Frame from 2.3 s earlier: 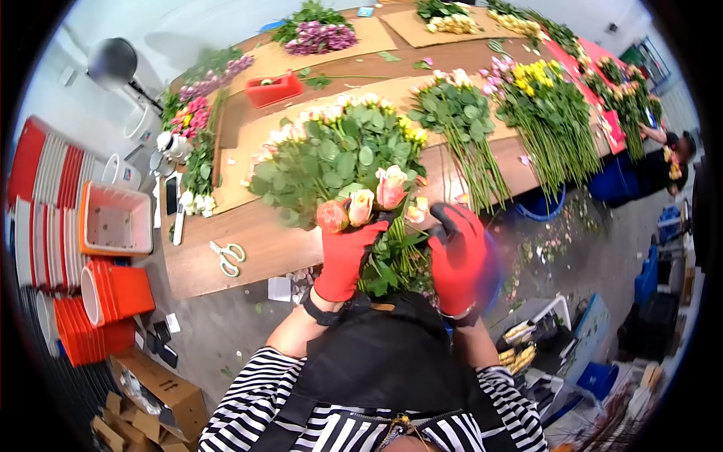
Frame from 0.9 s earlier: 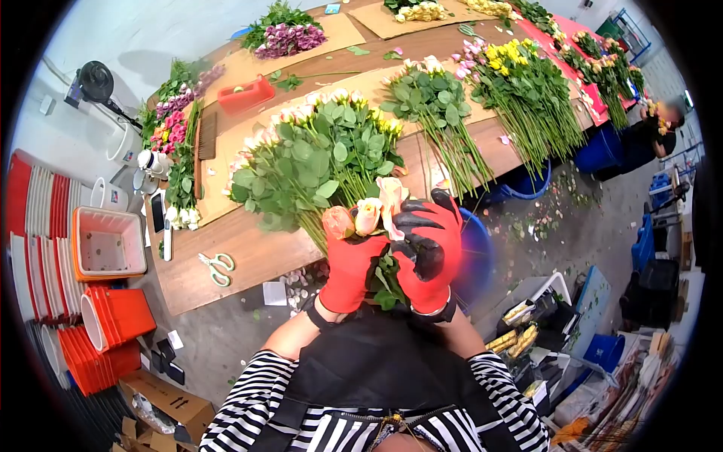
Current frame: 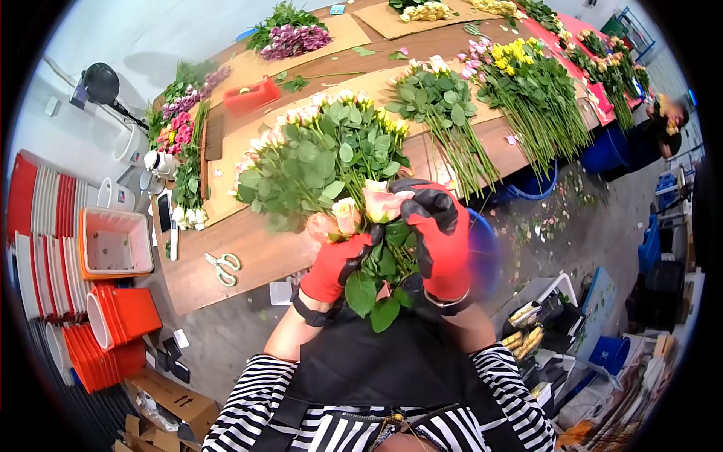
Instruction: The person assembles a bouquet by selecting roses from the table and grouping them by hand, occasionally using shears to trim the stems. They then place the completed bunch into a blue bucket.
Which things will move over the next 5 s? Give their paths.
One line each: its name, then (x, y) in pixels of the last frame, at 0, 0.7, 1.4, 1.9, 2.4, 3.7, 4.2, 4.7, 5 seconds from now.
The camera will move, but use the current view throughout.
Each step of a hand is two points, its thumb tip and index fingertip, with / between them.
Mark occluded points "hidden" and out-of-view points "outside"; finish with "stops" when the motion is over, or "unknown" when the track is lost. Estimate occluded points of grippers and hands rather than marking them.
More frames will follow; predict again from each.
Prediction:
bunch of peach roses: (364, 232) (282, 244) (273, 234) (269, 194) (305, 207) (357, 228) (354, 228) (353, 219) (317, 208)
left hand: (366, 246)/(372, 237) (278, 252)/(277, 238) (283, 239)/(265, 219) (257, 199)/(261, 175) (316, 230)/(318, 216) (367, 247)/(375, 231) (377, 233)/(349, 211) (369, 243)/(366, 223) (304, 199)/(322, 189)
right hand: (407, 210)/(407, 198) (351, 210)/(361, 189) (368, 195)/(372, 181) (376, 238)/(375, 222) (385, 246)/(388, 222) (407, 205)/(419, 184) (383, 223)/(403, 194) (402, 220)/(414, 205) (402, 255)/(412, 195)

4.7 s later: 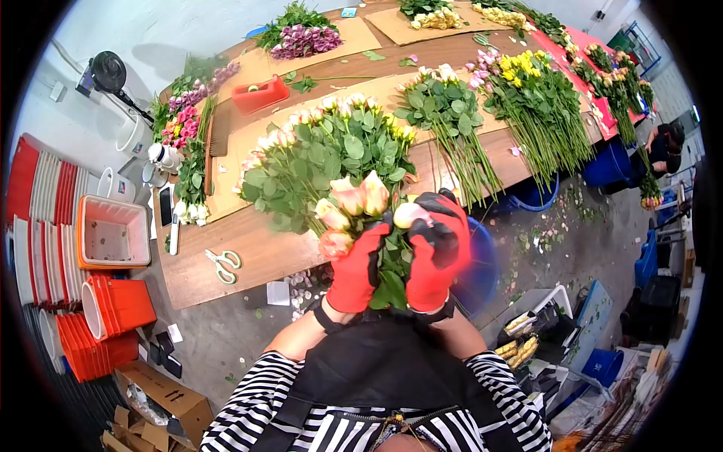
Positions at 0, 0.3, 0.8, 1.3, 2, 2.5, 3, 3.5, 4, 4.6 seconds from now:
bunch of peach roses: (364, 223) (330, 211) (329, 193) (444, 103) hidden hidden hidden hidden hidden hidden
bunch of peach roses: hidden hidden hidden hidden hidden (332, 150) (355, 193) (384, 222) (386, 224) (395, 238)
left hand: (377, 247)/(375, 227) (317, 200)/(335, 192) (321, 185)/(306, 157) (300, 199)/(318, 184) (286, 234)/(289, 221) (293, 178)/(291, 163) (325, 210)/(332, 195) (386, 253)/(388, 227) (379, 250)/(382, 231) (374, 252)/(381, 231)
right hand: (413, 226)/(425, 212) (409, 260)/(421, 202) (408, 276)/(406, 245) (471, 166)/(482, 150) (338, 227)/(343, 212) (369, 230)/(369, 214) (392, 276)/(390, 256) (384, 238)/(397, 203) (427, 219)/(423, 204) (429, 220)/(421, 209)

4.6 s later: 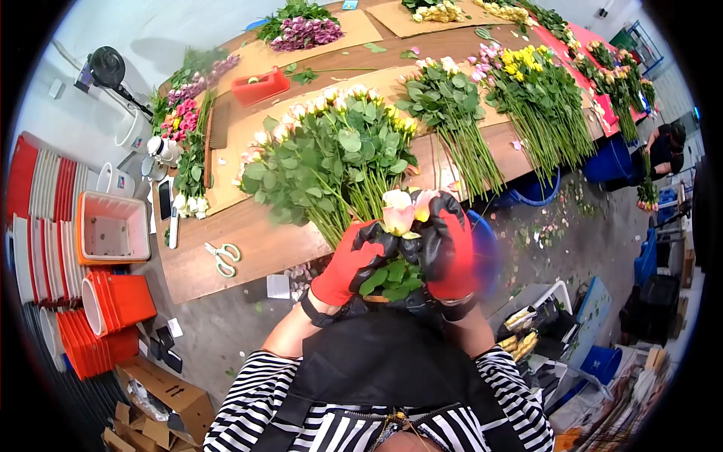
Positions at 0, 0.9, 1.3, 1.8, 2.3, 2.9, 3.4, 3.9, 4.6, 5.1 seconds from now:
bunch of peach roses: (399, 229) (283, 235) (267, 233) (280, 201) (351, 232) (358, 228) (364, 231) (367, 225) (355, 227) (331, 223)
left hand: (377, 243)/(383, 222) (272, 234)/(282, 216) (257, 223)/(265, 204) (276, 205)/(279, 188) (354, 256)/(344, 216) (357, 249)/(354, 215) (367, 256)/(358, 221) (378, 235)/(358, 208) (360, 244)/(354, 215) (318, 232)/(317, 208)
right hand: (433, 211)/(425, 200) (365, 215)/(376, 190) (352, 211)/(354, 196) (376, 260)/(373, 240) (368, 226)/(374, 191) (451, 227)/(424, 218) (409, 216)/(406, 197) (387, 225)/(398, 199) (389, 218)/(393, 184) (407, 197)/(400, 196)

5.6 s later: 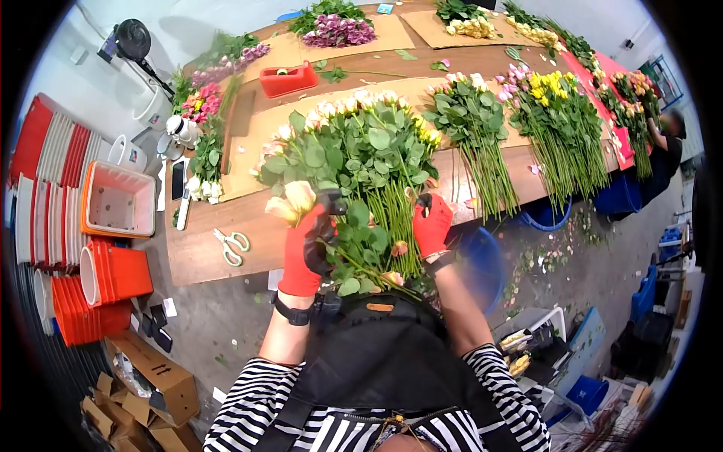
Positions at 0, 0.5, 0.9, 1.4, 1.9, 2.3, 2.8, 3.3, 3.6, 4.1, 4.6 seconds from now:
bunch of peach roses: (328, 224) (317, 188) (331, 200) (377, 230) (387, 228) (389, 230) (399, 237) (391, 229) (400, 235) (383, 228) (312, 234)
left hand: (316, 209)/(330, 197) (323, 187)/(322, 162) (342, 215)/(345, 193) (387, 247)/(385, 230) (394, 249)/(400, 238) (394, 250)/(400, 235) (402, 257)/(405, 240) (397, 253)/(399, 229) (421, 247)/(397, 220) (395, 246)/(394, 224) (306, 234)/(316, 219)
right hand: (417, 207)/(425, 198) (413, 260)/(416, 247) (412, 265)/(414, 248) (408, 227)/(423, 197) (460, 218)/(451, 210) (467, 242)/(463, 205) (465, 217)/(450, 212) (478, 235)/(475, 215) (440, 237)/(458, 215) (427, 257)/(445, 243) (393, 209)/(402, 193)

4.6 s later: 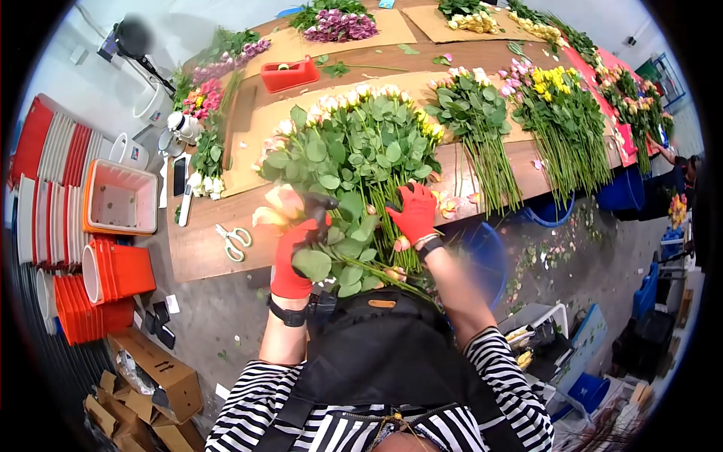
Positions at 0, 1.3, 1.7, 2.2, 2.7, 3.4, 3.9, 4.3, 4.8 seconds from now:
bunch of peach roses: (314, 228) (370, 223) (371, 222) (381, 223) (379, 228) (384, 228) stops
left hand: (307, 228)/(318, 213) (372, 249)/(376, 229) (375, 241)/(381, 230) (382, 238)/(389, 226) (384, 243)/(389, 231) (388, 245)/(394, 240) (393, 249)/(398, 236) (397, 248)/(398, 239) (401, 262)/(402, 246)
right hand: (395, 203)/(404, 188) (410, 228)/(420, 198) (432, 207)/(431, 193) (430, 222)/(442, 183) (484, 206)/(464, 209) (455, 206)/(442, 200) (451, 218)/(458, 200) (435, 233)/(450, 208) (437, 215)/(431, 204)

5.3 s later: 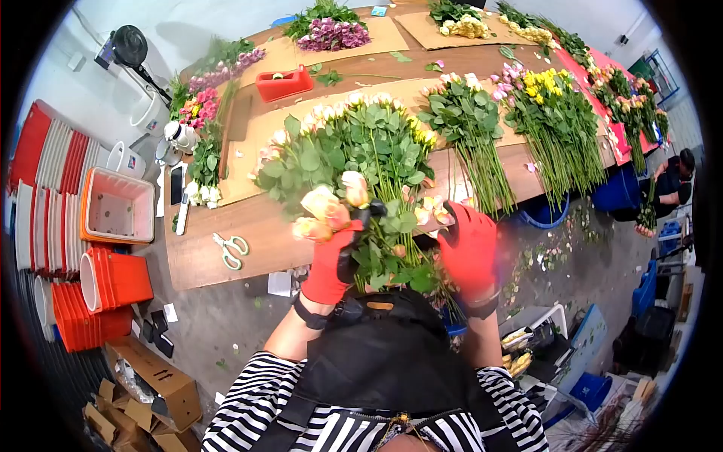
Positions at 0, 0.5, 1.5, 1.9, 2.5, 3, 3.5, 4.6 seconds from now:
bunch of peach roses: (350, 224) (322, 234) (312, 221) (329, 224) (321, 204) (340, 189) (411, 226) (391, 227)
left hand: (359, 245)/(359, 228) (321, 236)/(329, 224) (312, 207)/(321, 190) (323, 210)/(339, 198) (320, 187)/(331, 172) (345, 215)/(341, 185) (412, 239)/(415, 224) (399, 260)/(409, 244)
right hand: (439, 230)/(446, 209) (379, 198)/(392, 183) (457, 268)/(461, 261) (397, 188)/(406, 181) (412, 211)/(412, 201) (407, 268)/(409, 250) (446, 227)/(471, 203) (452, 233)/(468, 204)

